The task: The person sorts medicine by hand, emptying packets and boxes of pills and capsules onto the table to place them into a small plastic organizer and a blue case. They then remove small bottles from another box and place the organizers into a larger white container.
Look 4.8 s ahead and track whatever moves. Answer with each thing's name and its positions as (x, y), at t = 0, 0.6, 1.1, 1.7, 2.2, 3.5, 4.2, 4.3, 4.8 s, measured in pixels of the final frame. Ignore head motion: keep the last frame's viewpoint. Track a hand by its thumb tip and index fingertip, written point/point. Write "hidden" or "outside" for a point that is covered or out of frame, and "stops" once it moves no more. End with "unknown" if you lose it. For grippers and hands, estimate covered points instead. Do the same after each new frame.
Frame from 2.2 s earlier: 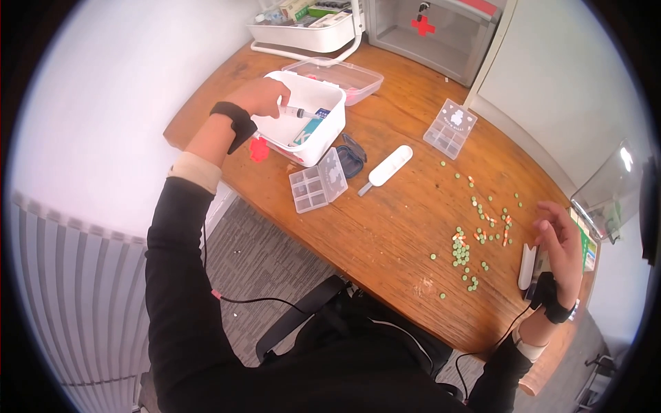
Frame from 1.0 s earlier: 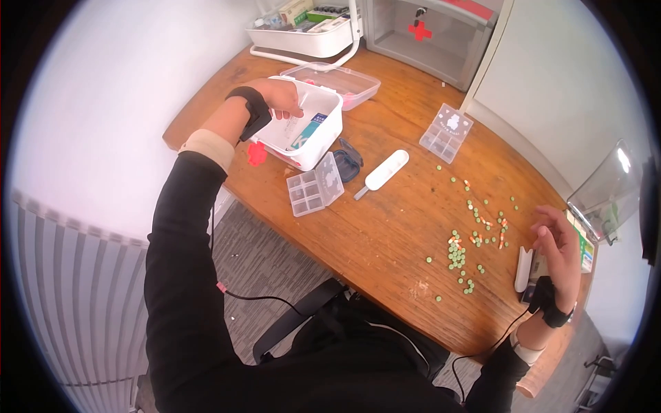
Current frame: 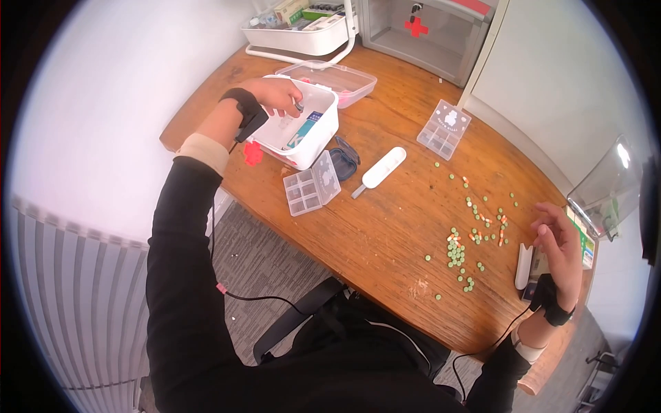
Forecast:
left hand: (296, 116)/(296, 113) (283, 115)/(295, 106) (301, 103)/(309, 94) (463, 160)/(463, 153) (490, 176)/(488, 184) (458, 151)/(459, 150) (463, 161)/(462, 162) (459, 160)/(457, 161) (435, 150)/(437, 143)
right hand: (540, 227)/(538, 208) (540, 228)/(538, 209) (542, 230)/(540, 209) (572, 227)/(568, 211) (580, 231)/(575, 214) (563, 216)/(558, 220) (558, 215)/(552, 217) stops

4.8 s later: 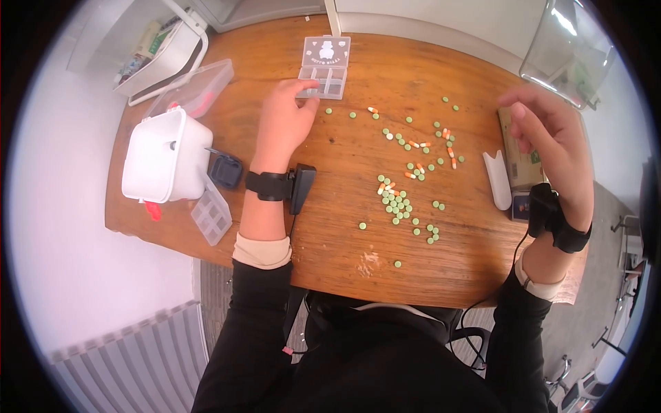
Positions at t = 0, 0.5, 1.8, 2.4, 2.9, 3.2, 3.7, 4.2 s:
orange and white capsule: (373, 109) (373, 109) (377, 108) (370, 130) (377, 135) (376, 134) (377, 134) (386, 139)
orange and white capsule: (414, 144) (414, 144) (414, 144) (397, 138) (383, 135) (382, 135) (384, 134) (393, 140)
orange and white capsule: (424, 145) (424, 145) (424, 145) (424, 145) (424, 145) (425, 144) (411, 146) (395, 149)
left hand: (315, 98)/(315, 88) (319, 101)/(321, 97) (371, 100)/(386, 98) (359, 96)/(384, 106) (372, 104)/(392, 116) (374, 102)/(393, 113) (372, 100)/(396, 113) (381, 100)/(410, 119)
right hand: (511, 106)/(504, 107) (508, 106)/(502, 111) (458, 123)/(460, 114) (422, 140)/(424, 137) (448, 122)/(442, 116) (436, 142)/(439, 140) (430, 141)/(436, 143) (427, 126)/(424, 123)

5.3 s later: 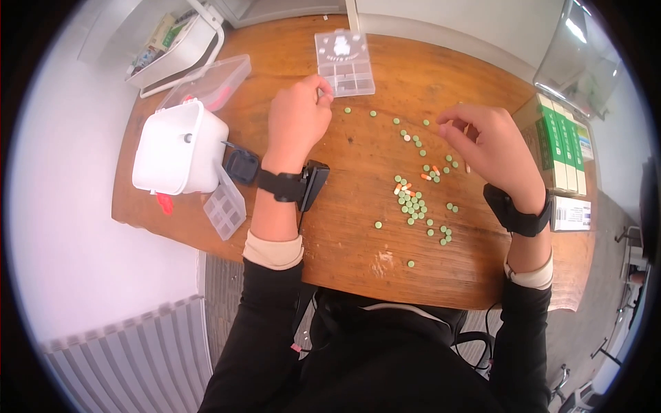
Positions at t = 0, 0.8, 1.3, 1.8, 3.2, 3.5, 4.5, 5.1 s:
clear pill organizer with bear lid: (345, 64) (359, 156) (361, 156) (361, 156) (361, 156) (364, 162) stops
left hand: (328, 98)/(325, 97) (339, 185)/(332, 187) (389, 131)/(394, 154) (382, 132)/(390, 146) (353, 176)/(361, 165) (354, 181)/(354, 172) (346, 184)/(346, 176) (358, 179)/(353, 171)
right hand: (445, 129)/(445, 126) (433, 141)/(435, 134) (432, 139)/(435, 130) (433, 141)/(437, 130) (408, 181)/(407, 174) (411, 173)/(408, 168) (419, 168)/(417, 161) (416, 168)/(417, 162)

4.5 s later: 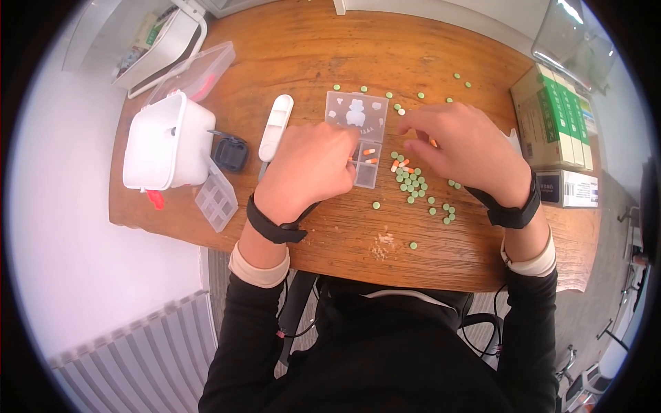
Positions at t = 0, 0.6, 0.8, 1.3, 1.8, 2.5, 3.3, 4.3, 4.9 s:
clear pill organizer with bear lid: (355, 139) (357, 136) (358, 132) (358, 132) (344, 118) stops
orange and white capsule: (404, 163) (404, 163) (404, 163) (403, 163) (403, 163) (400, 127) (359, 124) (347, 120) (363, 130)
orange and white capsule: (408, 169) (408, 169) (408, 169) (408, 169) (408, 169) (408, 169) hidden (354, 112) (373, 120)
orange and white capsule: (395, 165) (395, 165) (395, 165) (395, 165) (395, 165) (395, 165) (395, 165) (388, 167) (373, 128)
left hand: (338, 163)/(338, 155) (351, 158)/(346, 150) (362, 148)/(359, 138) (357, 132)/(364, 111) (358, 106)/(361, 98) (392, 121)/(409, 121) (333, 82)/(376, 88) (327, 83)/(361, 84) (361, 102)/(388, 93)
right hand: (416, 141)/(414, 134) (413, 141)/(414, 135) (413, 141)/(413, 135) (424, 143)/(416, 133) (412, 159)/(415, 155) (413, 132)/(416, 122) (418, 162)/(423, 159) (403, 163)/(401, 160) (398, 118)/(394, 113)

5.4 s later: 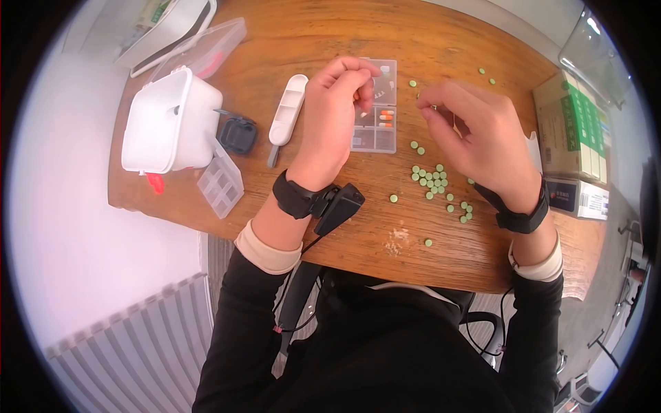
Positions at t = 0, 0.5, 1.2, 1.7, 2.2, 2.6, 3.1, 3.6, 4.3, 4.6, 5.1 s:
orange and white capsule: hidden (449, 146) (438, 141) (430, 137) (428, 131) (430, 137) (435, 132) (436, 131) hidden hidden hidden
orange and white capsule: hidden (461, 140) hidden hidden hidden hidden (433, 141) (432, 140) hidden hidden hidden
left hand: (363, 71)/(379, 75) (368, 72)/(383, 78) (428, 94)/(442, 97) (420, 99)/(450, 111) (410, 86)/(443, 102) (407, 85)/(445, 110) (412, 90)/(451, 122) (414, 91)/(452, 120) (382, 67)/(382, 110) (310, 41)/(313, 80) (325, 43)/(329, 80)
right hand: (430, 115)/(428, 106) (478, 100)/(476, 94) (461, 135)/(464, 131) (479, 113)/(482, 110) (464, 131)/(470, 130) (457, 127)/(457, 123) (506, 117)/(511, 118) (493, 122)/(497, 118) (489, 93)/(490, 90) (483, 90)/(484, 87) (479, 93)/(481, 88)

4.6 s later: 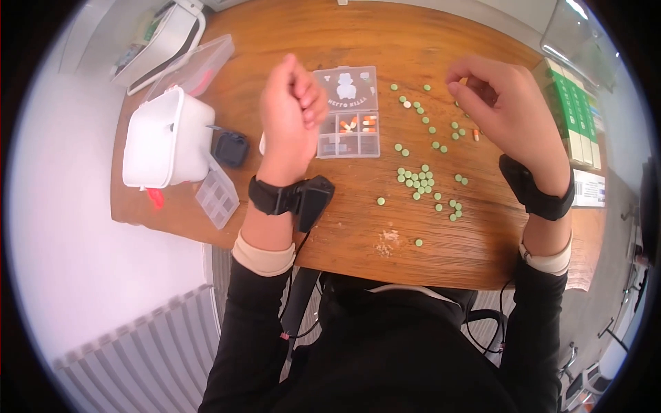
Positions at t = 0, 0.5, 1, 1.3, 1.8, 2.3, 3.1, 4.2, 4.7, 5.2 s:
orange and white capsule: (476, 134) (476, 134) (476, 134) (476, 134) (476, 134) (477, 136) (423, 139) stops
orange and white capsule: (465, 103) (465, 103) (465, 103) (465, 103) (465, 103) (465, 103) hidden (465, 103) (451, 99) (419, 151)
orange and white capsule: (469, 104) (469, 104) (469, 104) (469, 104) (469, 104) (469, 104) hidden (469, 105) (455, 101) (432, 118)
left hand: (287, 56)/(293, 93) (302, 57)/(309, 92) (309, 62)/(335, 77) (324, 66)/(350, 78) (336, 82)/(361, 82) (360, 78)/(381, 91) (395, 88)/(449, 105) (392, 90)/(434, 108) stops
right hand: (458, 87)/(459, 84) (453, 90)/(456, 85) (457, 88)/(460, 84) (461, 85)/(462, 81) (464, 83)/(465, 78) (486, 126)/(496, 126) (454, 107)/(449, 98) (473, 102)/(472, 100) (462, 106)/(462, 97) (449, 116)/(442, 109)

